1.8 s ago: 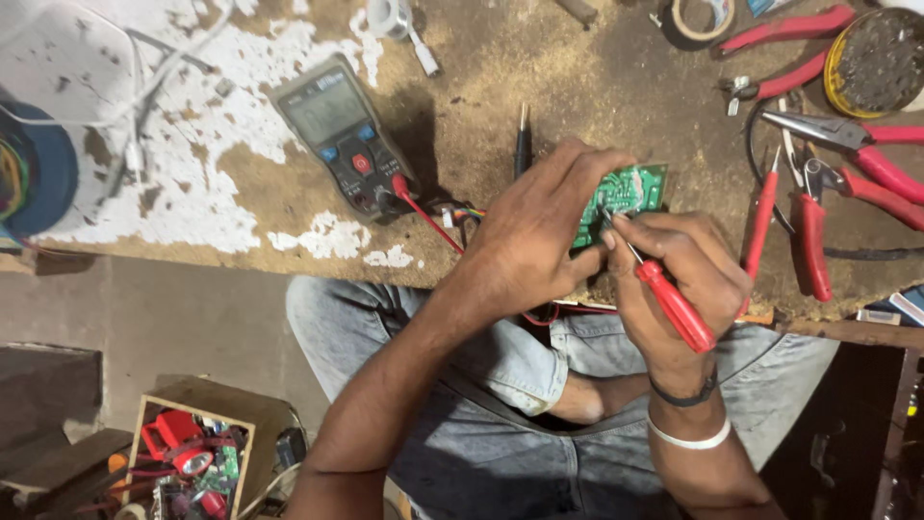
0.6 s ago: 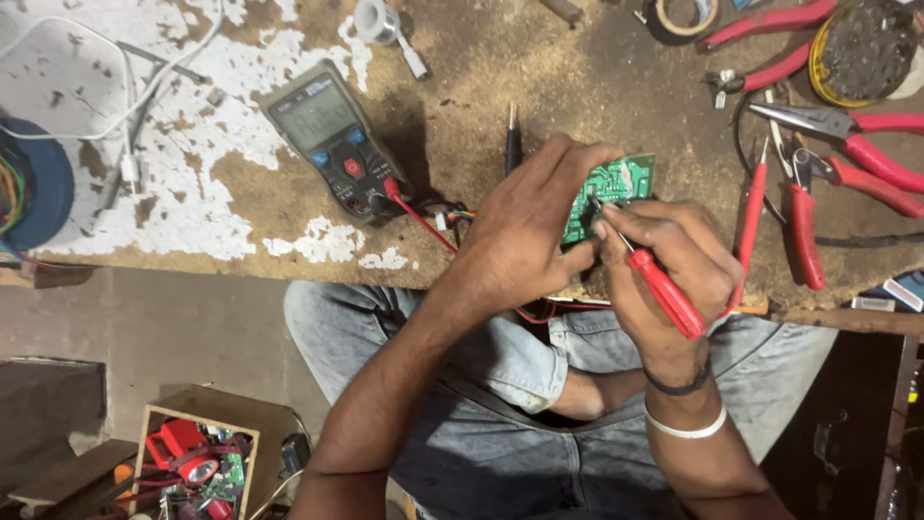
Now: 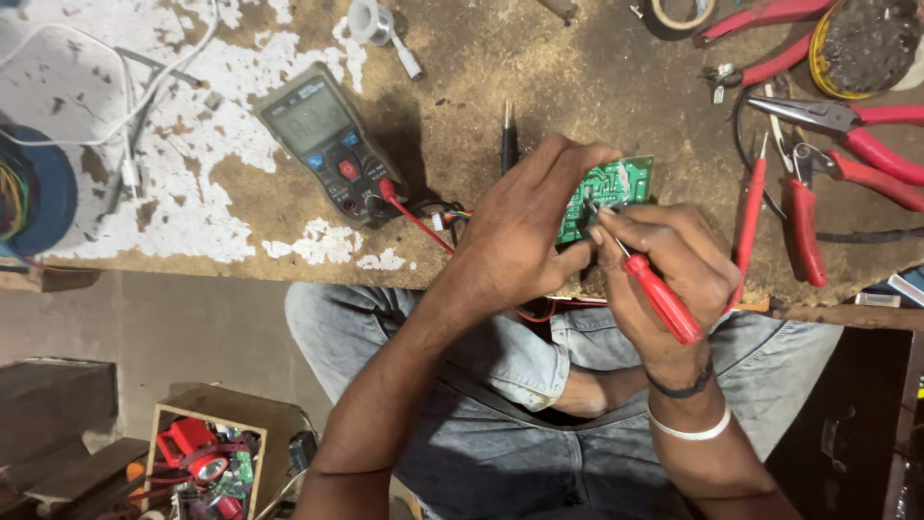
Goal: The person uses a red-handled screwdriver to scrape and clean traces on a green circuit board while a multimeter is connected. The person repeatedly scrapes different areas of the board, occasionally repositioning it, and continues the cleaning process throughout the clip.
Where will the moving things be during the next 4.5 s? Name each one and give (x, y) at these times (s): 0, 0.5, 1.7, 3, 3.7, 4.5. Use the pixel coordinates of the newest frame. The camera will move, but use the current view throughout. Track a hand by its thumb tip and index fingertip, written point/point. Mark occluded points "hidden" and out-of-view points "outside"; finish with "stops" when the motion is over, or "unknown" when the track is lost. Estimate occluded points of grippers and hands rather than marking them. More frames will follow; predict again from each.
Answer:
green circuit board: (603, 198) (602, 200) (602, 208) (595, 159) (578, 149) (607, 184)
red-handled screwdriver: (645, 277) (644, 276) (695, 263) (690, 270) (680, 269) (675, 271)
left hand: (593, 244)/(606, 153) (592, 243)/(608, 152) (571, 198)/(596, 158) (578, 201)/(572, 109) (567, 184)/(540, 133) (588, 214)/(588, 162)
right hand: (592, 229)/(606, 216) (594, 228)/(608, 214) (631, 213)/(650, 205) (641, 221)/(666, 221) (630, 217)/(655, 217) (620, 226)/(643, 224)

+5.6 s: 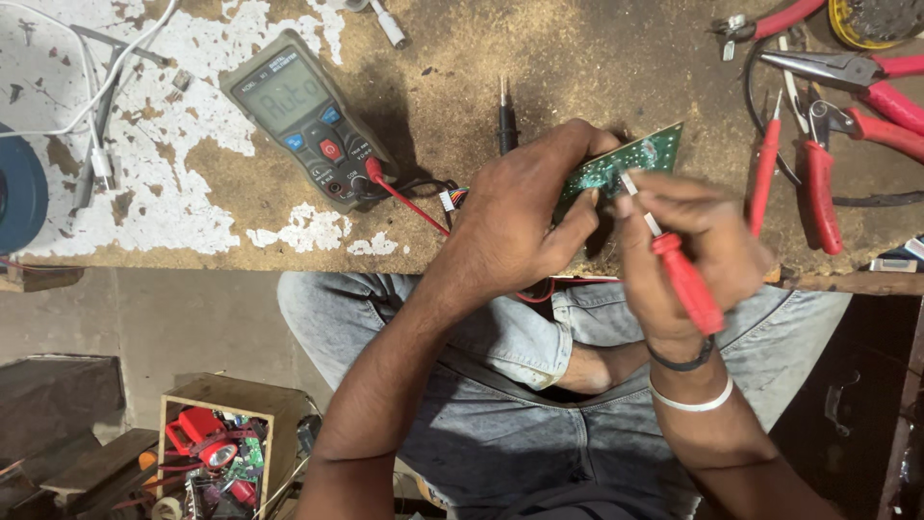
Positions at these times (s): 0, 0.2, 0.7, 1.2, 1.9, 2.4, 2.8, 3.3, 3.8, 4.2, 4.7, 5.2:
green circuit board: (616, 169) (616, 167) (637, 146) (644, 141) (635, 135) (642, 102) (636, 103) (638, 109) (631, 139) (636, 134) (622, 146) (615, 142)
red-handled screwdriver: (671, 254) (676, 251) (743, 225) (713, 203) (708, 211) (716, 211) (718, 211) (708, 214) (698, 204) (695, 206) (700, 203) (687, 205)
left hand: (595, 199)/(600, 145) (594, 201)/(602, 146) (606, 180)/(607, 108) (610, 176)/(643, 110) (622, 167)/(638, 105) (624, 178)/(638, 125) (618, 178)/(632, 146) (615, 169)/(620, 134) (611, 162)/(613, 106) (605, 159)/(611, 97) (609, 164)/(612, 102) (605, 157)/(603, 99)
right hand: (625, 185)/(655, 196) (625, 191)/(656, 199) (670, 176)/(692, 170) (654, 166)/(674, 157) (640, 178)/(656, 160) (641, 184)/(659, 165) (639, 190)/(658, 167) (646, 188)/(654, 161) (645, 178)/(660, 151) (646, 177)/(660, 149) (649, 169)/(663, 145) (637, 167)/(647, 149)

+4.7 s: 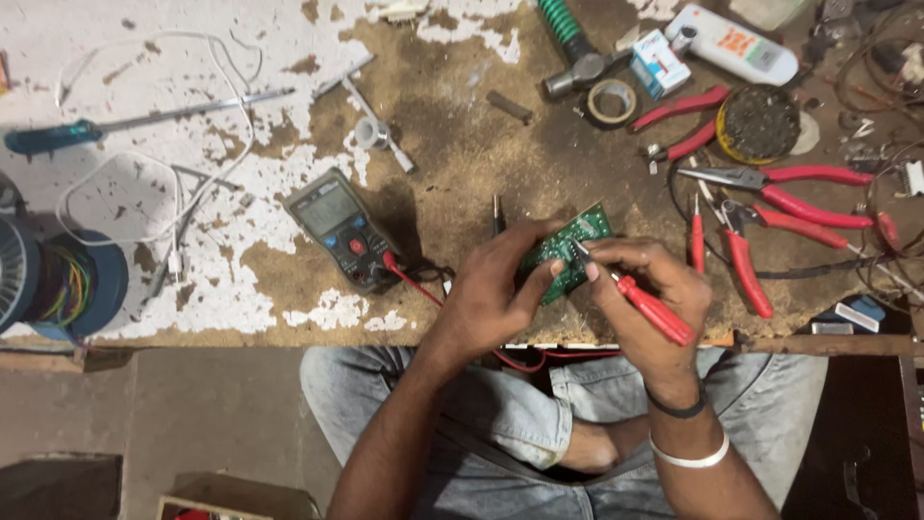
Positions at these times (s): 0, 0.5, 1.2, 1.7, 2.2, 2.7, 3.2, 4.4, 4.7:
red-handled screwdriver: (632, 292) (626, 294) (641, 289) (627, 299) (657, 288) (664, 287) (621, 295) (607, 308) (607, 303)
left hand: (559, 265)/(557, 223) (556, 261)/(551, 221) (555, 262)/(552, 223) (556, 271)/(552, 249) (554, 269)/(551, 257) (553, 269)/(553, 256) (564, 299)/(537, 194) (557, 299)/(546, 207) (556, 296)/(547, 207)
right hand: (592, 268)/(598, 251) (585, 268)/(590, 254) (591, 265)/(603, 254) (583, 282)/(596, 268) (613, 265)/(622, 254) (658, 274)/(620, 267) (578, 278)/(582, 265) (564, 287)/(567, 281) (564, 284)/(566, 276)

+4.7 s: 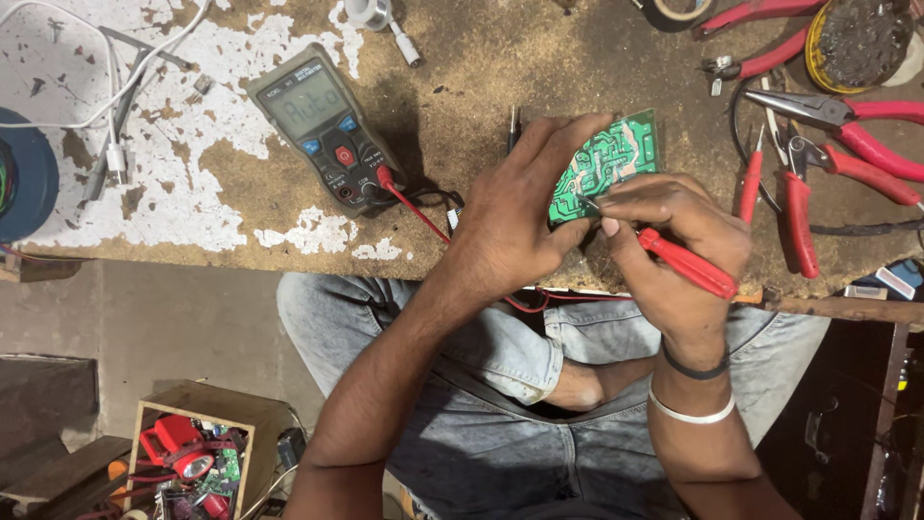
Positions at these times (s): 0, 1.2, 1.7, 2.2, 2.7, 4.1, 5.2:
green circuit board: (603, 168) (601, 169) (602, 170) (603, 168) (604, 166) (627, 156) (624, 146)
red-handled screwdriver: (658, 246) (657, 244) (660, 251) (670, 244) (664, 242) (677, 235) (675, 231)
left hand: (590, 228)/(605, 113) (593, 225)/(603, 113) (591, 231)/(606, 117) (598, 230)/(599, 114) (596, 224)/(604, 114) (610, 216)/(634, 89) (603, 209)/(629, 82)
right hand: (606, 216)/(612, 207) (603, 218)/(610, 212) (605, 223)/(611, 217) (613, 213)/(621, 206) (611, 218)/(616, 209) (621, 212)/(634, 198) (622, 203)/(632, 189)

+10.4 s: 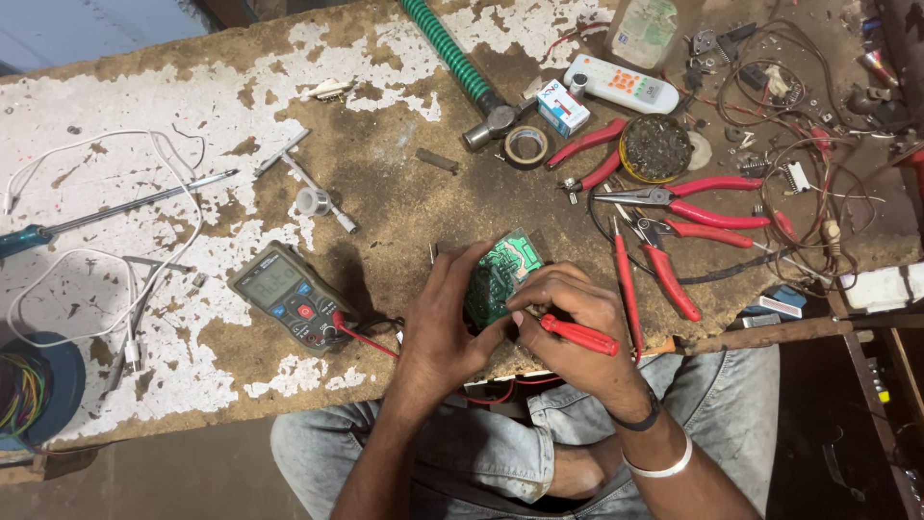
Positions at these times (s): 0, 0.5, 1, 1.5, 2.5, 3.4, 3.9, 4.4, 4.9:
green circuit board: (504, 279) (502, 279) (501, 280) (498, 289) (489, 297) (510, 312) (503, 323) (503, 323) (500, 330)
red-handled screwdriver: (557, 326) (556, 325) (556, 324) (552, 325) (537, 324) (547, 348) (545, 365) (559, 374) (556, 381)
left hand: (511, 321)/(488, 239) (510, 324)/(487, 240) (510, 323)/(487, 239) (506, 316)/(484, 250) (503, 324)/(473, 267) (502, 338)/(496, 276) (509, 358)/(485, 289) stops
right hand: (516, 317)/(516, 304) (514, 319)/(516, 306) (516, 317)/(517, 305) (516, 320)/(513, 308) (508, 324)/(505, 310) (517, 339)/(515, 326) (510, 357)/(511, 342) (515, 363)/(520, 350) (524, 374)/(522, 359)

